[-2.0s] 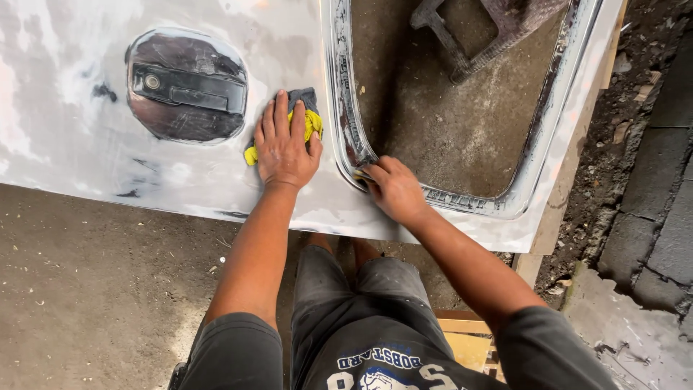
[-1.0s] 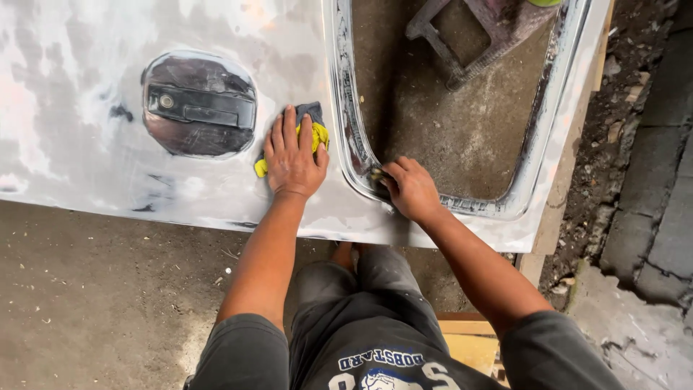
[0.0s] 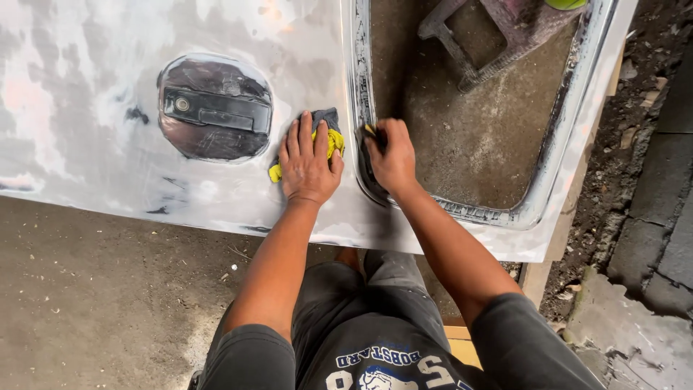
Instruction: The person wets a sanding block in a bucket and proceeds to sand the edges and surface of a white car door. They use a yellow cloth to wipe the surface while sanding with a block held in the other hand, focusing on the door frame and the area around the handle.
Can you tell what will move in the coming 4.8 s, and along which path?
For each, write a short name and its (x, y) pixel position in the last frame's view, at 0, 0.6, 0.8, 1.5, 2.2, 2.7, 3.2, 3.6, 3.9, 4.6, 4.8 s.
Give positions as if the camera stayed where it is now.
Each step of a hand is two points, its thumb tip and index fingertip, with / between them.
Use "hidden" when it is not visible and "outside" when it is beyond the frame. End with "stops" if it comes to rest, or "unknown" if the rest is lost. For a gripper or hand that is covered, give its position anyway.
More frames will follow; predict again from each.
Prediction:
yellow and gray cloth: (318, 139) (318, 137) (317, 138) (318, 137) (320, 138) (329, 182) (342, 95) (340, 40) (345, 117) (356, 196) (350, 179)
folded sandpaper sanding block: (374, 136) (367, 123) (372, 151) (374, 120) (367, 88) (401, 145) (391, 149) (378, 138) (389, 150) (398, 169) (392, 170)
left hand: (335, 151)/(321, 120) (335, 153)/(320, 122) (336, 154)/(321, 122) (336, 151)/(321, 120) (337, 152)/(323, 121) (377, 191)/(372, 161) (367, 102)/(372, 70) (363, 43)/(365, 12) (362, 122)/(364, 91) (349, 199)/(351, 186) (341, 189)/(335, 176)
right hand: (368, 139)/(379, 126) (363, 127)/(376, 116) (370, 153)/(383, 141) (369, 125)/(381, 115) (362, 89)/(374, 80) (405, 136)/(413, 134) (391, 142)/(402, 140) (379, 131)/(387, 127) (393, 141)/(400, 138) (412, 171)/(415, 163) (398, 179)/(409, 167)

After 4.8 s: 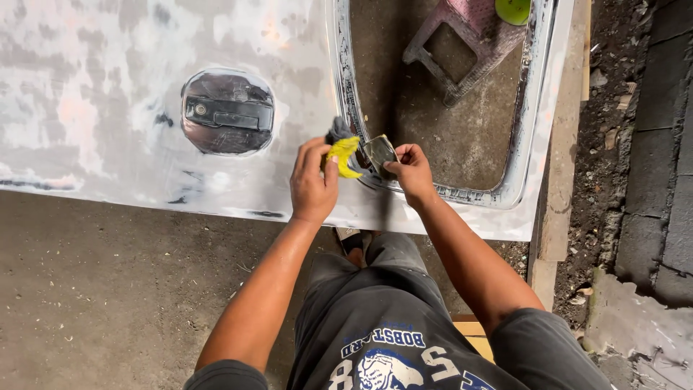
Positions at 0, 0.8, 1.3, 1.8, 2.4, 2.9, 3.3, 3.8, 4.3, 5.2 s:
yellow and gray cloth: (341, 149) (327, 159) (305, 129) stops
folded sandpaper sanding block: (381, 156) (363, 161) (356, 130) (357, 142) (358, 147) (361, 149) (361, 150) (360, 155) (362, 154) (365, 163)
left hand: (334, 158)/(329, 148) (333, 161)/(320, 138) (315, 136)/(303, 113) stops
right hand: (387, 164)/(396, 152) (364, 163)/(373, 156) (353, 134)/(363, 128) (355, 148)/(367, 138) (356, 153)/(368, 145) (359, 157)/(371, 148) (359, 159)/(373, 149) (360, 163)/(371, 152) (360, 160)/(370, 150) (365, 169)/(370, 157)

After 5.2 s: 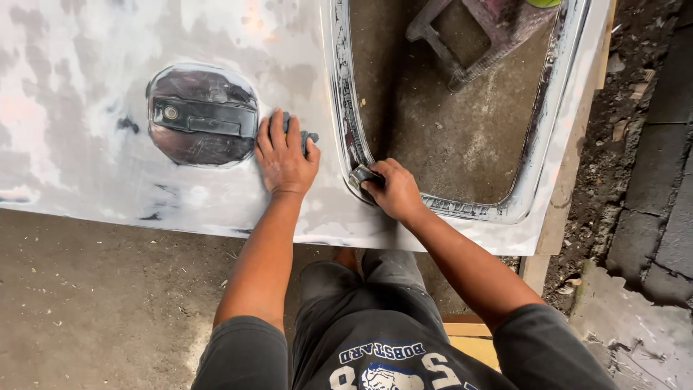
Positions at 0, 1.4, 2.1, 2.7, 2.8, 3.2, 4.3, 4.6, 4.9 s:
yellow and gray cloth: (300, 133) (338, 121) (337, 173) (401, 200) (406, 200) (377, 192) (380, 212) (296, 175) (299, 175)
folded sandpaper sanding block: (366, 177) (385, 178) (419, 189) (442, 203) (448, 200) (453, 202) (424, 189) (379, 176) (377, 183)
left hand: (310, 140)/(295, 117) (354, 133)/(334, 105) (351, 185)/(351, 165) (416, 218)/(413, 199) (415, 220)/(413, 199) (389, 204)/(388, 191) (400, 226)/(398, 213) (313, 190)/(306, 172) (315, 190)/(304, 173)
right hand: (366, 184)/(371, 170) (383, 186)/(394, 179) (416, 193)/(426, 189) (441, 199)/(443, 189) (446, 198)/(449, 188) (454, 197)/(458, 189) (437, 182)/(435, 172) (390, 175)/(397, 168) (385, 188)/(396, 177)

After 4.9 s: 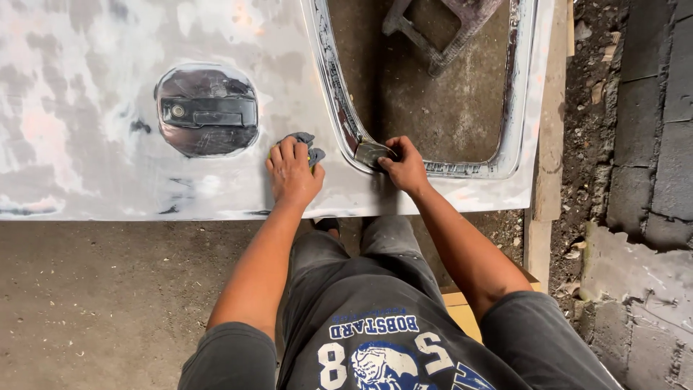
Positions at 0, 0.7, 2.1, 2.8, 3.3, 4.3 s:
folded sandpaper sanding block: (372, 155) (384, 148) (383, 155) (382, 153) (388, 156) (389, 160)
left hand: (317, 166)/(305, 151) (368, 168)/(369, 152) (379, 165)/(367, 146) (359, 158)/(367, 151) (368, 162)/(375, 159) (378, 170)/(383, 168)
right hand: (380, 159)/(389, 147) (390, 149)/(387, 137) (396, 147)/(388, 149) (409, 138)/(406, 142) (389, 156)/(387, 146) (394, 158)/(390, 147)

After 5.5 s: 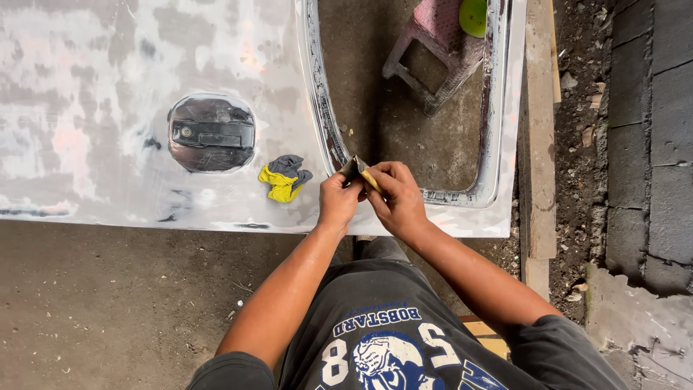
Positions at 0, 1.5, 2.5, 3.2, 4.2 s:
left hand: (362, 175)/(366, 173) (359, 175)/(363, 173) (354, 178)/(345, 177) (363, 182)/(354, 162) (362, 176)/(360, 168)
right hand: (370, 189)/(367, 170) (372, 183)/(370, 180) (371, 173)/(376, 172) (371, 174)/(379, 176) (370, 182)/(367, 170)

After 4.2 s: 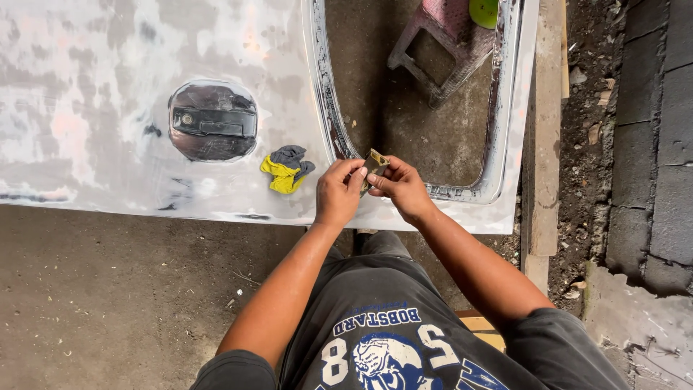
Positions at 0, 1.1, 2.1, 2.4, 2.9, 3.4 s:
yellow and gray cloth: (286, 169) (286, 169) (286, 169) (286, 169) (301, 152) (303, 126)
folded sandpaper sanding block: (374, 169) (374, 170) (369, 180) (367, 161) (343, 161) (338, 137)
left hand: (365, 169)/(363, 162) (367, 175)/(356, 167) (363, 176)/(363, 173) (339, 157)/(331, 151) (317, 162)/(298, 137) (316, 137)/(298, 114)
right hand: (373, 176)/(370, 164) (380, 165)/(375, 165) (371, 182)/(374, 176) (377, 166)/(381, 160) (350, 168)/(349, 162) (340, 146)/(343, 139)

